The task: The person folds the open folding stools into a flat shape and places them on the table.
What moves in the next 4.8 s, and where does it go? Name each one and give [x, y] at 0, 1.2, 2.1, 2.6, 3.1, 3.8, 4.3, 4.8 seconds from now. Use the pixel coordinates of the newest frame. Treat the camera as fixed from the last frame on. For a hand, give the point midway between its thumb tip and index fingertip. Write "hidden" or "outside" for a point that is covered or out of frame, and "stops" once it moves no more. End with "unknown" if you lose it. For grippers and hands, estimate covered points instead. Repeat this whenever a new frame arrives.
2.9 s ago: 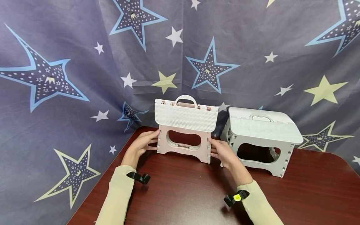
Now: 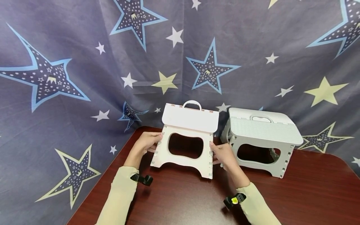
pink and white folding stool: [187, 135] [185, 142] [184, 145] stops
left hand: [159, 135] [158, 141] [157, 145] [157, 144] [157, 144] [156, 145] stops
right hand: [204, 148] [201, 153] stops

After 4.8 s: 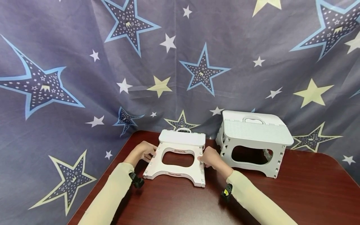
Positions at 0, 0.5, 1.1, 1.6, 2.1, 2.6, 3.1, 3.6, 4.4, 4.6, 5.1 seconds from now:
left hand: [153, 152] [153, 152] [153, 152] [153, 152] [158, 139] [187, 113] [211, 118] [219, 131] [218, 142] [218, 143] [220, 146]
right hand: [196, 158] [196, 159] [196, 159] [195, 160] [191, 146] [219, 118] [271, 107] [288, 122] [279, 143] [276, 147] [275, 153]

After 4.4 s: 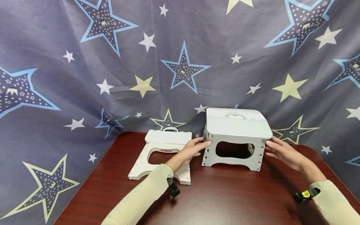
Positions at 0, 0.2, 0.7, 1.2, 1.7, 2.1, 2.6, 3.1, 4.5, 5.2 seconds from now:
right hand: [260, 137] [258, 141] [256, 147] [255, 148] [255, 149] [255, 149] [254, 149] [250, 148] stops

